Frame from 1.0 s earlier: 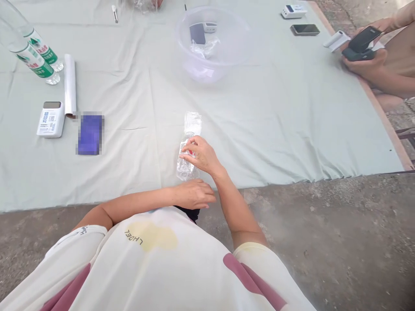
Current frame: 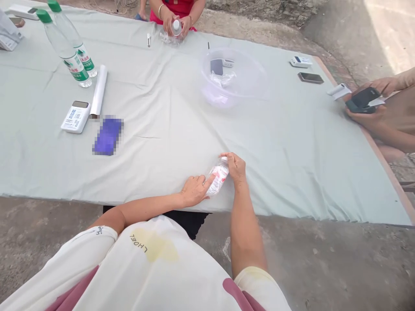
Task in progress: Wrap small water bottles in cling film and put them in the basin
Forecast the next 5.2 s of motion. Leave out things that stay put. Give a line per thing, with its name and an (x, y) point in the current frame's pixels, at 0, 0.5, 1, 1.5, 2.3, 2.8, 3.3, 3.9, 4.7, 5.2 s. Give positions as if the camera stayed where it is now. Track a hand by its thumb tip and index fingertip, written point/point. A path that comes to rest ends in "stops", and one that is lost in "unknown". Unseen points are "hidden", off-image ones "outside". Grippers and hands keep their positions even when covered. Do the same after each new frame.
small water bottle with red and white label: (218, 177) (207, 169) (174, 144) (170, 86) (169, 79) stops
sheet of clear cling film: (218, 177) (207, 169) (174, 144) (170, 86) (170, 78) stops
sheet of clear cling film: hidden hidden hidden hidden (218, 83) (219, 83) (197, 106) (163, 143) (174, 156) (175, 164)
left hand: (207, 198)/(213, 177) (186, 185)/(198, 165) (157, 150)/(169, 144) (167, 153)/(173, 152) (168, 152)/(174, 151) (168, 153)/(174, 151) (168, 153)/(174, 152) (161, 146)/(166, 146) (145, 142)/(143, 148) (154, 136)/(154, 141)
right hand: (229, 153)/(220, 156) (230, 146)/(231, 148) (187, 121)/(189, 117) (173, 60)/(172, 61) (212, 85)/(217, 88) (218, 91)/(219, 90) unknown

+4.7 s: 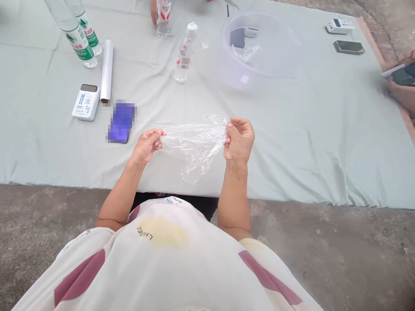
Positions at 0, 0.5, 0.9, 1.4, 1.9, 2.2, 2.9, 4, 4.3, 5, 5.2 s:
small water bottle with red and white label: (163, 16) (163, 16) (163, 16) (163, 16) (163, 16) (163, 16) (152, 36) (179, 133) (180, 135) stops
sheet of clear cling film: (196, 143) (193, 152) (202, 146) (200, 146) (204, 148) (202, 144) (206, 141) (206, 151) (204, 154) stops
left hand: (163, 128)/(161, 135) (170, 122)/(170, 127) (177, 126)/(173, 112) (176, 159)/(182, 138) (174, 164)/(183, 132) (178, 155)/(181, 118) (156, 55)/(147, 41) (178, 125)/(179, 129) unknown
right hand: (225, 122)/(228, 122) (225, 122)/(224, 116) (177, 153)/(176, 141) (198, 144)/(196, 136) (193, 149)/(190, 138) (175, 160)/(176, 136) (173, 159)/(176, 134) (173, 163)/(177, 133) (189, 154)/(190, 139) unknown

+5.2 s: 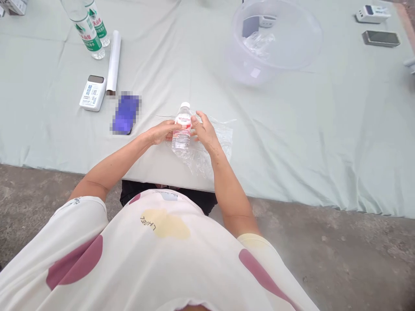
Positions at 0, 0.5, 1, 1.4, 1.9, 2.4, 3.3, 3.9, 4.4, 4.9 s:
small water bottle with red and white label: (182, 129) (201, 135) (196, 138) (183, 138) (178, 138) (177, 141) (189, 138) (202, 142) stops
sheet of clear cling film: (204, 148) (200, 148) (194, 146) (195, 144) (192, 149) (196, 146) (205, 150) (210, 140) (212, 146) (216, 134)
left hand: (189, 128)/(186, 130) (176, 139)/(182, 134) (169, 158)/(178, 134) (168, 163)/(177, 130) (158, 139)/(157, 138) (168, 154)/(170, 145) (188, 168)/(194, 157) (209, 184)/(210, 178) (204, 189)/(209, 184) unknown
right hand: (190, 115)/(194, 109) (203, 131)/(196, 127) (193, 137)/(196, 124) (176, 139)/(191, 124) (185, 133)/(188, 129) (169, 120)/(164, 117) (203, 120)/(195, 127) (198, 135)/(204, 123) (218, 122)/(215, 123) (194, 139)/(195, 131)

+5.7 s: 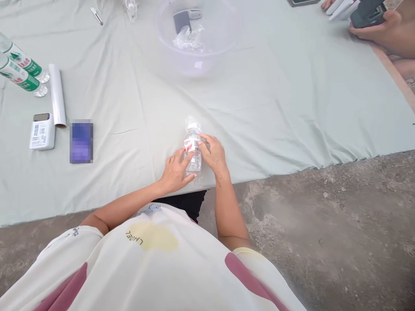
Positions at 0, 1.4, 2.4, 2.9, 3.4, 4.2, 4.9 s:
small water bottle with red and white label: (193, 148) (149, 154) (142, 88) (138, 59) stops
sheet of clear cling film: (193, 146) (148, 154) (140, 87) (137, 58) stops
sheet of clear cling film: hidden hidden hidden (160, 40) (161, 30) (125, 143) (142, 151)
left hand: (193, 173)/(193, 152) (135, 145)/(154, 145) (142, 145)/(150, 143) (142, 144)/(151, 142) (142, 144)/(151, 142) (139, 147)/(143, 141) (132, 151)/(129, 149)
right hand: (200, 142)/(197, 136) (129, 149)/(123, 151) unknown

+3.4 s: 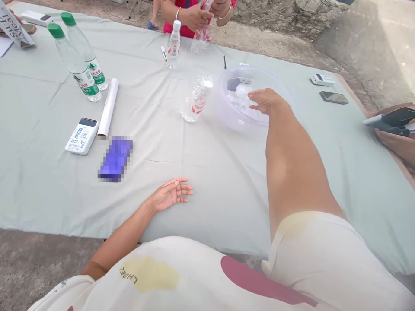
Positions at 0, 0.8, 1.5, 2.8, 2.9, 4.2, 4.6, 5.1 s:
small water bottle with red and white label: (174, 46) (174, 46) (174, 46) (174, 46) (174, 46) (174, 46) (174, 46) (158, 80)
sheet of clear cling film: (244, 93) (179, 189) (198, 206) (186, 201) (183, 201) (185, 192) (188, 194) (190, 190)
left hand: (180, 181)/(187, 181) (179, 187)/(181, 177) (169, 188)/(167, 183) (155, 186)/(149, 185) (147, 185)/(142, 178) (171, 211)/(169, 175) (177, 214)/(176, 174) (162, 102)/(144, 88)
right hand: (246, 97)/(243, 97) (202, 199)/(201, 189) (216, 200)/(218, 200) (217, 195)/(217, 194) (216, 196)/(215, 195) (229, 165)/(229, 158) (176, 192)/(175, 179) (196, 191)/(193, 181)

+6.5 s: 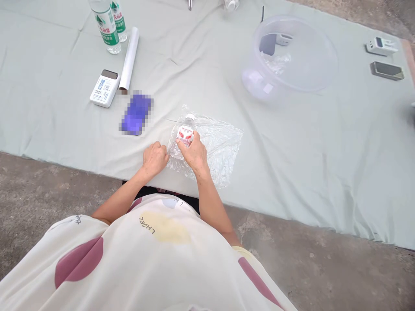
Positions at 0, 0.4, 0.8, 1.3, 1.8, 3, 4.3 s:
small water bottle with red and white label: (184, 137) (182, 141) (184, 143) (195, 143) (210, 145) (252, 156) (223, 155)
sheet of clear cling film: (206, 148) (208, 148) (210, 148) (215, 148) (220, 145) (239, 153) (212, 159)
left hand: (167, 155)/(164, 157) (167, 154)/(168, 156) (171, 157)/(174, 158) (189, 168)/(193, 169) (200, 178)/(201, 183) (234, 186)/(245, 168) unknown
right hand: (178, 140)/(189, 133) (180, 124)/(183, 117) (171, 126)/(179, 129) (203, 128)/(198, 129) (199, 140)/(201, 134) (267, 150)/(266, 144) (216, 154)/(215, 147)

